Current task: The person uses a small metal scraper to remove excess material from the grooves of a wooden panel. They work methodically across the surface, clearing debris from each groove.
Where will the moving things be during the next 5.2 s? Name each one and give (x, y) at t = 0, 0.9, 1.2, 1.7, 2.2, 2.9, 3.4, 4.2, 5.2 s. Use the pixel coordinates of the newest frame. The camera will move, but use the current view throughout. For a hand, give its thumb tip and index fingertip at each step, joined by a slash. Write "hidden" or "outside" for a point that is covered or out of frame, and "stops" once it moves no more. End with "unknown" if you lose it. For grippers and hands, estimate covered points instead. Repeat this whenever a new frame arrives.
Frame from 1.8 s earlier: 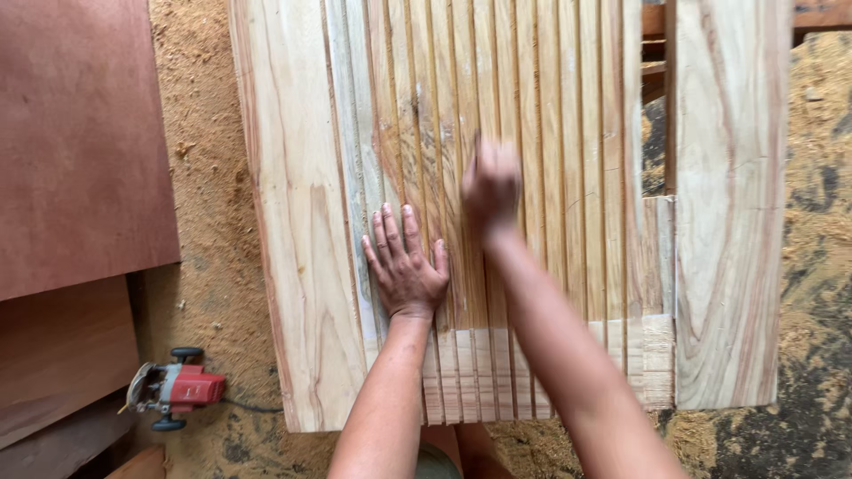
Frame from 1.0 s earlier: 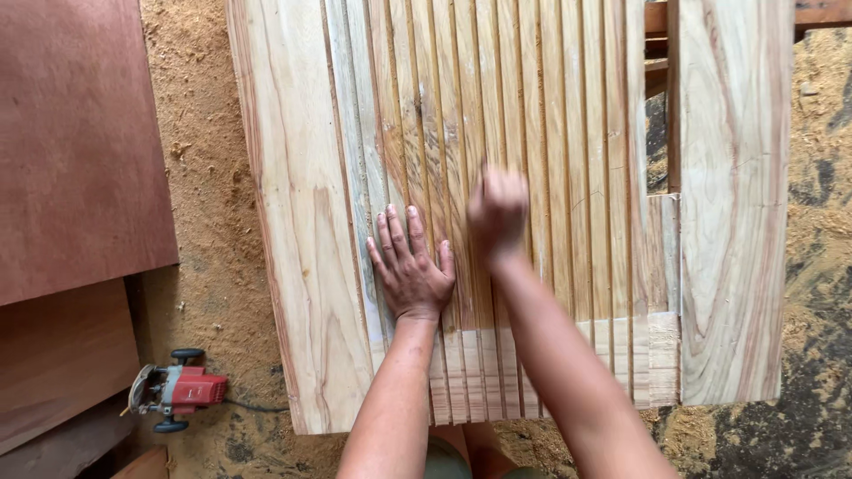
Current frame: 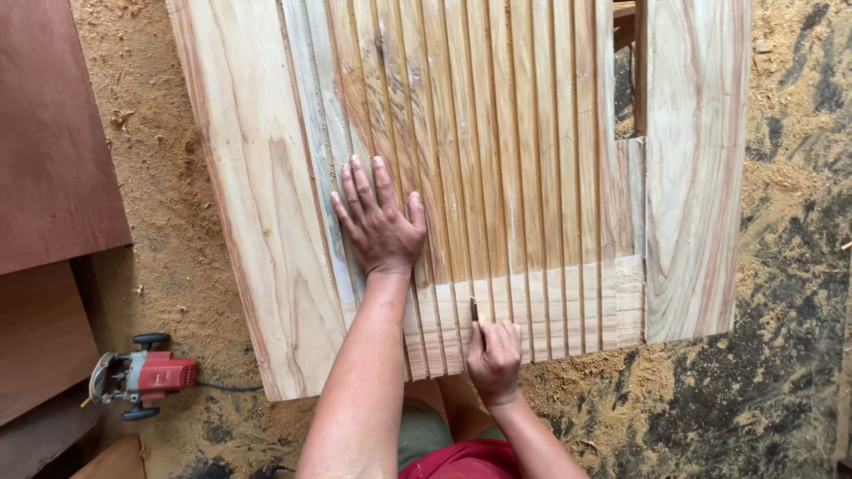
small thin dark scraper: (474, 313) (472, 298) (471, 273) (476, 294) (482, 320) (474, 268) (479, 305) (462, 177) (475, 298)
left hand: (411, 197)/(372, 160) (413, 195)/(372, 158) (410, 194)/(372, 158) (413, 199)/(373, 163) (426, 233)/(384, 197) (429, 222)/(387, 184) stops
right hand: (474, 320)/(474, 326) (474, 298)/(473, 302) (472, 277)/(470, 288) (478, 311)/(477, 318) (487, 321)/(490, 319) (473, 270)/(470, 266) (477, 299)/(476, 298) (462, 185)/(458, 193) (474, 304)/(473, 301)

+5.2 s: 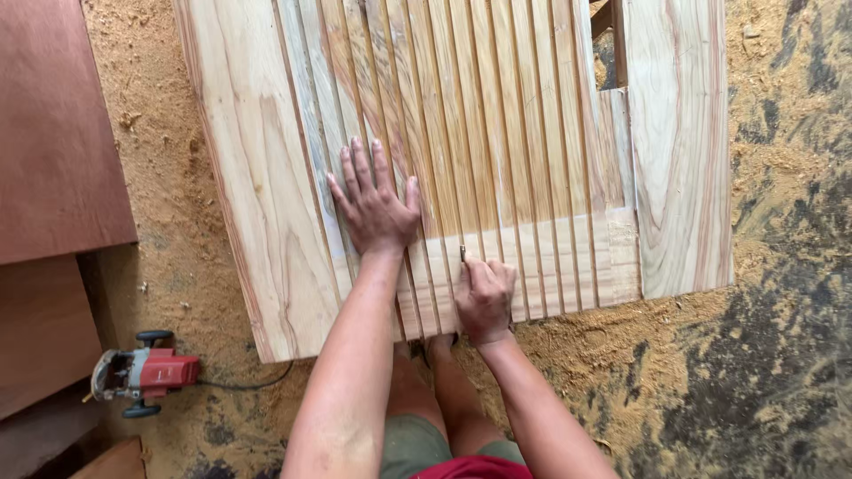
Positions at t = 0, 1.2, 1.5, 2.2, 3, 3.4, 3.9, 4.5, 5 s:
small thin dark scraper: (463, 258) (474, 296) (461, 229) (473, 300) (443, 134) (461, 249) (475, 334) (457, 279) (454, 262)
left hand: (410, 178)/(371, 141) (412, 178)/(371, 141) (412, 181)/(373, 144) (412, 177)/(374, 137) (410, 176)/(371, 138) (405, 172)/(369, 131) (410, 175)/(371, 135) (408, 217)/(380, 176) (410, 214)/(382, 172)
right hand: (462, 263)/(462, 261) (472, 304)/(475, 286) (467, 248)/(465, 231) (475, 314)/(476, 292) (453, 156)/(449, 133) (463, 263)/(464, 240) (477, 351)/(478, 331) (461, 290)/(460, 269) (457, 281)/(458, 264)

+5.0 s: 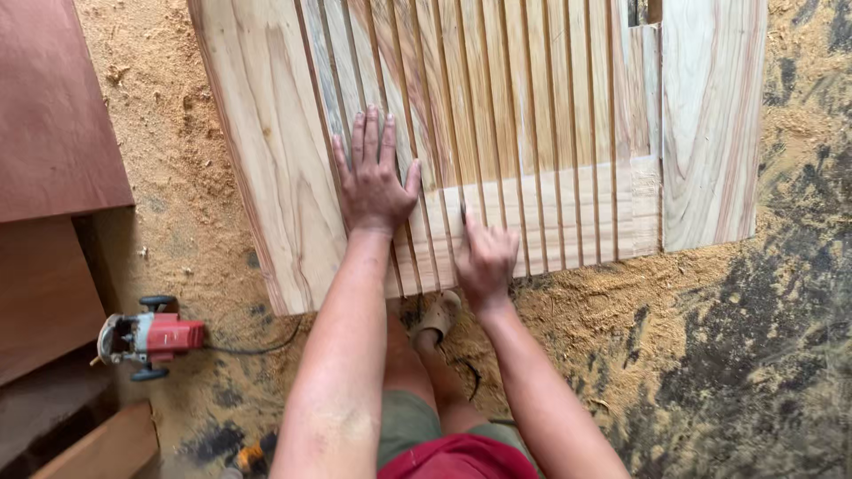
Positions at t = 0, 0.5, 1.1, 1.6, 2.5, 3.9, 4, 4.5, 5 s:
small thin dark scraper: (465, 214) (465, 222) (470, 233) (466, 218) (463, 198) (473, 235) (470, 226) (467, 196) (459, 131)
right hand: (468, 233)/(469, 216) (466, 228)/(468, 210) (467, 239)/(469, 220) (467, 219)/(467, 204) (460, 203)/(463, 190) (473, 245)/(474, 234) (472, 241)/(472, 229) (463, 210)/(466, 196) (461, 149)/(459, 132)

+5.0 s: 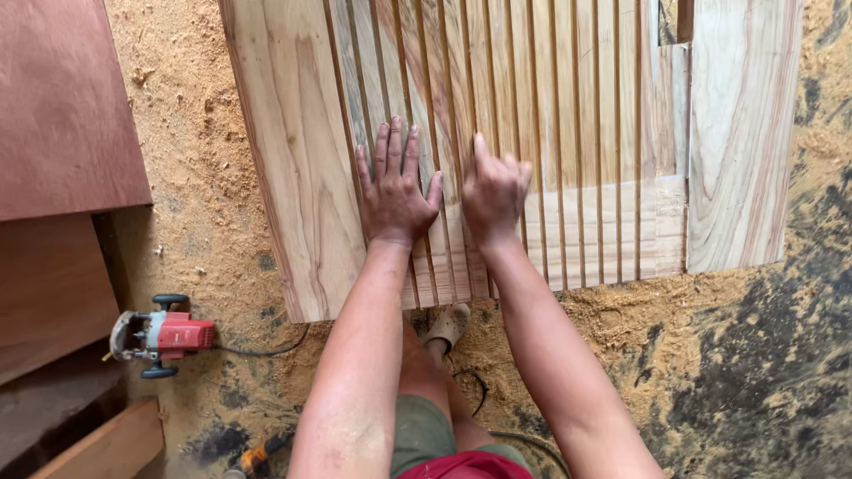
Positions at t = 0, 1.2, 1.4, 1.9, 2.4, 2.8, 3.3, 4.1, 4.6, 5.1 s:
small thin dark scraper: (474, 144) (469, 108) (464, 5) (464, 21) (460, 70) (465, 79) (466, 102) (465, 39) (463, 55) (464, 85)
right hand: (476, 162)/(474, 145) (475, 116)/(476, 93) (469, 16)/(468, 0) (472, 51)/(467, 18) (467, 91)/(467, 63) (474, 109)/(471, 74) (470, 107)/(469, 74) (471, 49)/(466, 28) (473, 67)/(468, 39) (471, 93)/(469, 68)

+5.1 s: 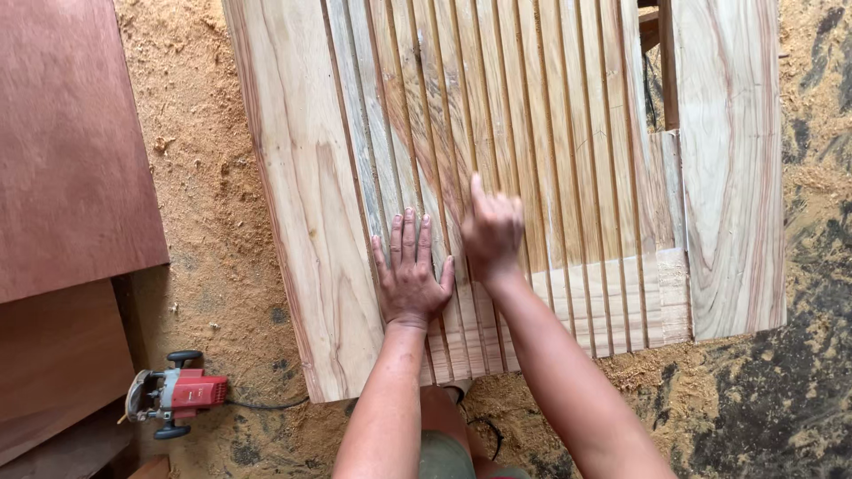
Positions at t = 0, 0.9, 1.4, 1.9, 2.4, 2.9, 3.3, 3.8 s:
small thin dark scraper: (471, 186) (478, 201) (485, 255) (486, 254) (476, 171) (483, 208) (496, 314) (501, 333)
right hand: (478, 195)/(475, 171) (485, 226)/(481, 209) (486, 266)/(487, 252) (491, 267)/(489, 249) (481, 184)/(482, 164) (490, 221)/(486, 201) (495, 315)/(497, 302) (500, 332)/(501, 318)

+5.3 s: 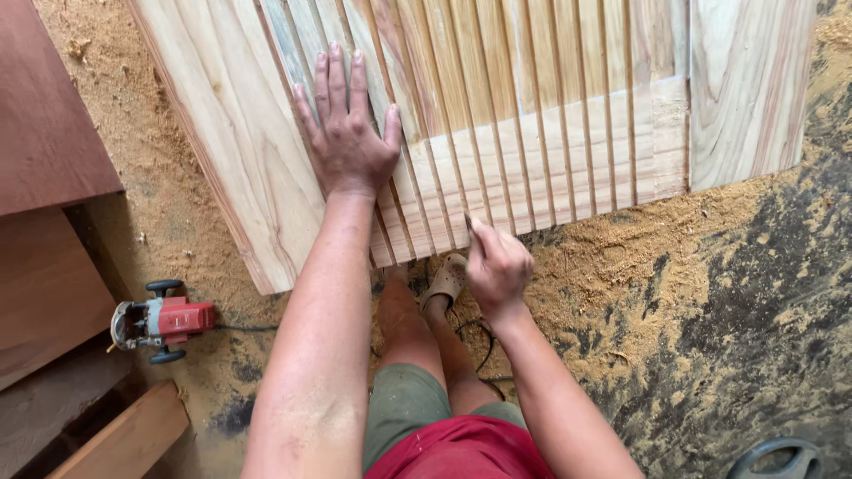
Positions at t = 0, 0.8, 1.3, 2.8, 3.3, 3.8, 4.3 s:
small thin dark scraper: (469, 224) (458, 199) (448, 148) (431, 91) (439, 115) hidden hidden
left hand: (390, 112)/(352, 61) (392, 116)/(354, 63) (393, 113)/(354, 56) (458, 111)/(419, 105) (443, 125)/(440, 115) outside (413, 4)/(412, 3)
right hand: (475, 231)/(471, 231) (460, 196)/(458, 202) (449, 154)/(447, 157) (498, 32)/outside (498, 22)/outside (494, 20)/outside (494, 16)/outside

